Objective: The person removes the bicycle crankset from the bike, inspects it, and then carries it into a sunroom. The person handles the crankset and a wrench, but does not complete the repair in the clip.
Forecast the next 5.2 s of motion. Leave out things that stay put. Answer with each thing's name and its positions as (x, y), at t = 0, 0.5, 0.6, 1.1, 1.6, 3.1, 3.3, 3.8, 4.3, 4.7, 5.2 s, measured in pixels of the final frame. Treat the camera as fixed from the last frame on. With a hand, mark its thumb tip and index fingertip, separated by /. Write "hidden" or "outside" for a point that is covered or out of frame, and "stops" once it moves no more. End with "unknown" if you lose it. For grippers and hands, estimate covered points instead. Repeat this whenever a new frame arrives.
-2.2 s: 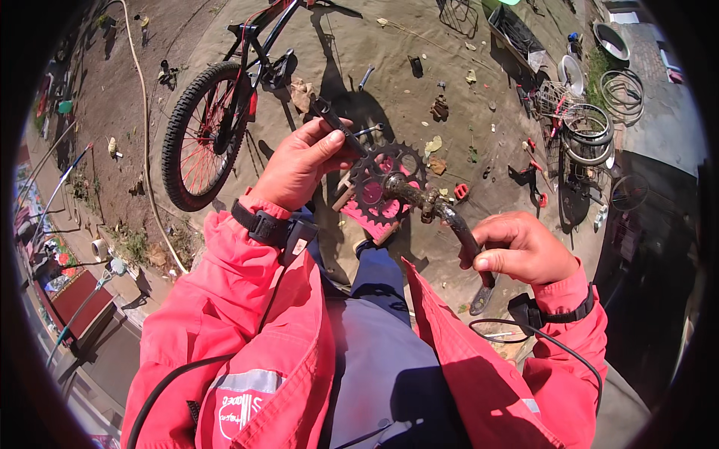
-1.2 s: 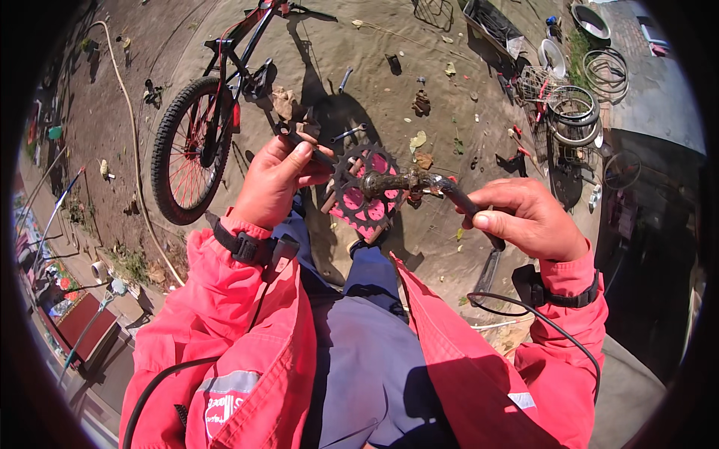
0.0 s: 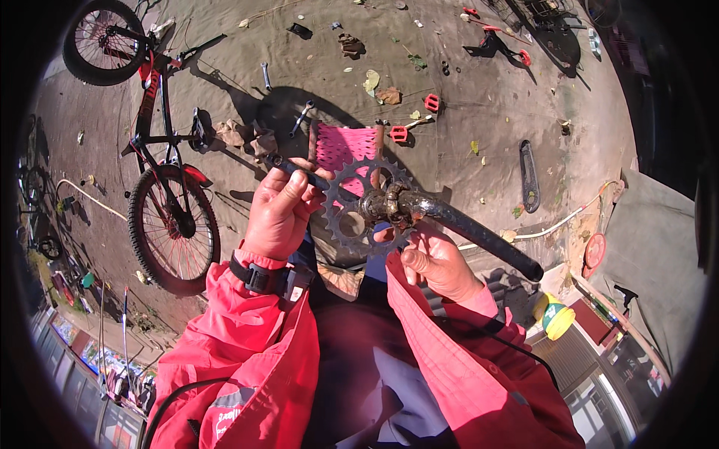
black bicycle crankset with chainring: (379, 205) (391, 215) (387, 215) (335, 200) (280, 167) (253, 164) (254, 162) (249, 152) (231, 122) (235, 91) (273, 97)
wooden stool with pink woven seat: (346, 155) (346, 155) (346, 155) (346, 155) (343, 167) (364, 228) (368, 248) (363, 254) (361, 212) stops
left hand: (296, 173)/(304, 162) (322, 181)/(328, 172) (318, 184)/(323, 174) (280, 178)/(281, 172) (250, 172)/(251, 168) (241, 173)/(244, 167) (241, 171)/(245, 165) (236, 164)/(241, 157) (227, 144)/(230, 135) (227, 117)/(232, 111) (256, 121)/(263, 116)
right hand: (406, 250)/(392, 220) (413, 239)/(398, 225) (408, 240)/(394, 221) (354, 208)/(344, 192) (353, 148)/(357, 130) (374, 202)/(376, 207) (385, 216)/(385, 224) (396, 217)/(399, 223) (385, 171)/(387, 176) (371, 150)/(374, 152) (432, 112)/(429, 105)

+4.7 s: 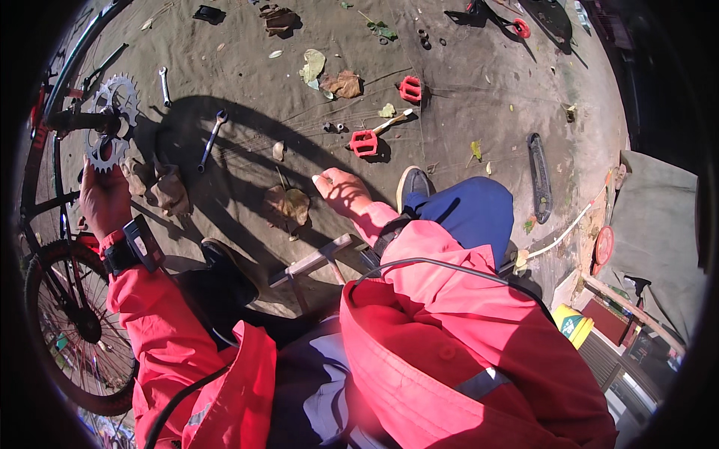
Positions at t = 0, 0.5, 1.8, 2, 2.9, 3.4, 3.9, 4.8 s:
black bicycle crankset with chainring: (94, 121) (101, 120) (53, 189) (51, 188) (51, 198) (51, 190) (55, 168) (87, 126)
red bicycle pedal: (363, 143) (363, 143) (363, 143) (356, 140) (379, 92) (424, 116) (439, 128) (439, 128)
left hand: (88, 165)/(94, 153) (82, 175)/(91, 162) (68, 211)/(68, 195) (59, 212)/(61, 191) (54, 220)/(55, 193) (54, 218)/(56, 191) (65, 199)/(66, 174) (93, 172)/(94, 160)
right hand: (314, 176)/(323, 177) (424, 83)/(414, 72) (356, 132)/(356, 116) (359, 153)/(359, 131) (380, 107)/(390, 86) (419, 124)/(431, 119) (453, 80)/(482, 76) (452, 176)/(463, 128)

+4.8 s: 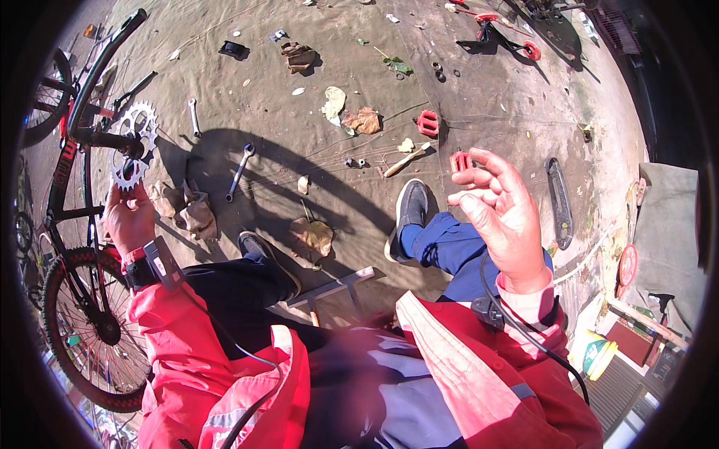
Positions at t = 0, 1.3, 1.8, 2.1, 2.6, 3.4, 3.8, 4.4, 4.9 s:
black bicycle crankset with chainring: (119, 143) (87, 232) (96, 273) (102, 296) (96, 286) (93, 289) (90, 263) (99, 206) (122, 171)
crumpled beige rag: (187, 210) (187, 210) (187, 210) (182, 208) (179, 253) (180, 240) stops
dirty dark brown rag: (299, 57) (299, 57) (299, 57) (299, 57) (299, 57) (302, 56) (314, 20) outside (544, 160)
left hand: (122, 187)/(124, 176) (97, 255)/(96, 241) (104, 288)/(103, 277) (110, 302)/(108, 290) (106, 296)/(103, 283) (106, 300)/(103, 287) (100, 279)/(99, 266) (103, 234)/(104, 221) (109, 206)/(112, 195)
right hand: (466, 199)/(475, 152) (287, 142)/(278, 122) (217, 225)/(214, 210) (207, 238)/(211, 223) (209, 285)/(206, 285) (309, 83)/(310, 70) (325, 9)/outside outside (585, 190)/(582, 181)

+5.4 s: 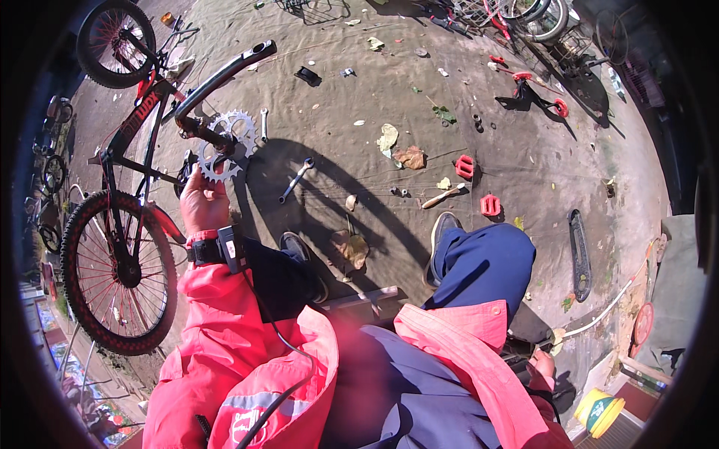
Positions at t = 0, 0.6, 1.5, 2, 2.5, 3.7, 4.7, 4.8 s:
black bicycle crankset with chainring: (216, 139) (212, 145) (204, 162) (201, 162) (194, 164) (184, 164) (235, 127) (238, 126)
left hand: (192, 169)/(199, 163) (191, 175)/(197, 172) (185, 192)/(191, 189) (182, 193)/(188, 189) (181, 195)/(188, 186) (182, 195)/(188, 186) (227, 152)/(237, 143) (229, 150)/(238, 142)
right hand: (538, 348)/(534, 350) (501, 346)/(499, 349) (492, 321)/(489, 319) (489, 317)/(485, 314) (486, 318)/(484, 316) (478, 313)/(474, 311) (463, 180)/(466, 160) (462, 180)/(465, 159)

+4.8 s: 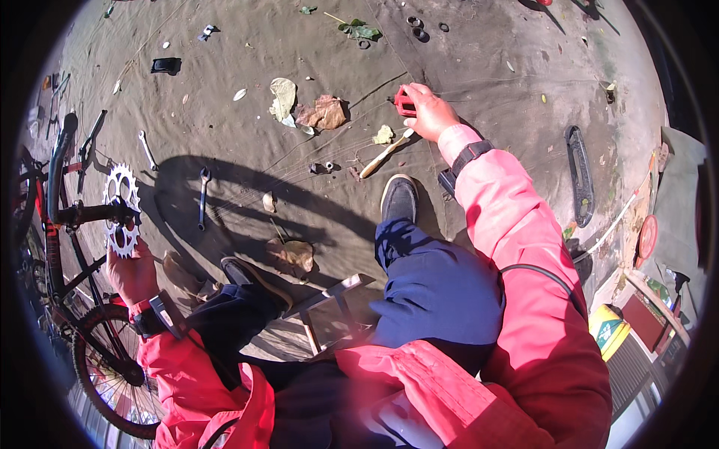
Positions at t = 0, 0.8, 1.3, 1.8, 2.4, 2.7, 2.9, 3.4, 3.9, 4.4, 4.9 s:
black bicycle crankset with chainring: (106, 212) (110, 181) (104, 179) (103, 171) (99, 161) (99, 144) (101, 125) (70, 162) (74, 208) (74, 222) (108, 240)
red bicycle pedal: (459, 146) (459, 146) (459, 146) (463, 144) (506, 208) (497, 218) (497, 218) (497, 218) (497, 218) hidden hidden
red bicycle pedal: (406, 101) (414, 95) (495, 158) stops
left hand: (114, 243)/(116, 227) (113, 214)/(118, 196) (123, 207)/(125, 194) (123, 202)/(123, 191) (115, 192)/(111, 174) (122, 174)/(114, 157) (127, 162)/(122, 142) (111, 201)/(101, 179) (99, 252)/(97, 234) (103, 257)/(102, 247) (105, 281)/(103, 268)
right hand: (410, 121)/(408, 89) (410, 108)/(426, 80) (488, 154)/(511, 154) (449, 153)/(476, 138) (496, 205)/(505, 208) (481, 238)/(497, 238) (456, 269)/(466, 265) (428, 307)/(431, 301) (523, 287)/(530, 274) unknown

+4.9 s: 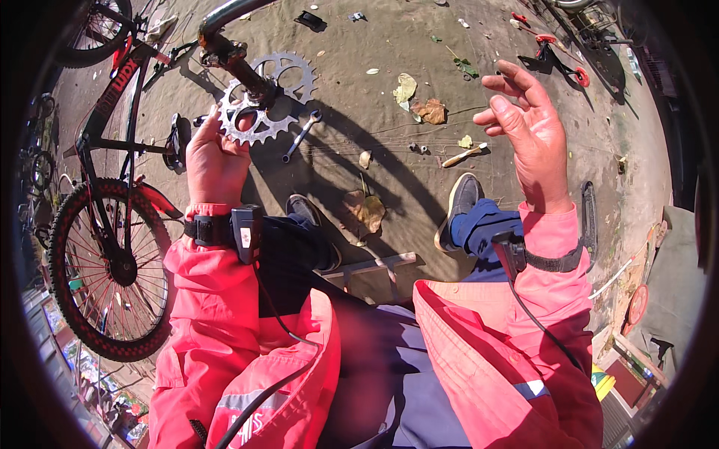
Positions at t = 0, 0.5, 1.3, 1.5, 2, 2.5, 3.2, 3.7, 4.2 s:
black bicycle crankset with chainring: (254, 84) (285, 85) (320, 78) (337, 88) (342, 89) (355, 92) (368, 100) (384, 103) (385, 103)
left hand: (210, 118)/(220, 105) (225, 106)/(238, 101) (250, 104)/(257, 107) (263, 105)/(268, 112) (271, 106)/(277, 110) (283, 104)/(289, 106) (301, 107)/(311, 110) (315, 105)/(322, 106) (315, 99)/(323, 104)
right hand: (499, 103)/(502, 70) (471, 95)/(472, 63) (438, 96)/(438, 60) (401, 120)/(402, 63) (376, 131)/(383, 71) (371, 135)/(383, 77) (375, 129)/(392, 95) (394, 138)/(409, 106) (387, 127)/(403, 97)

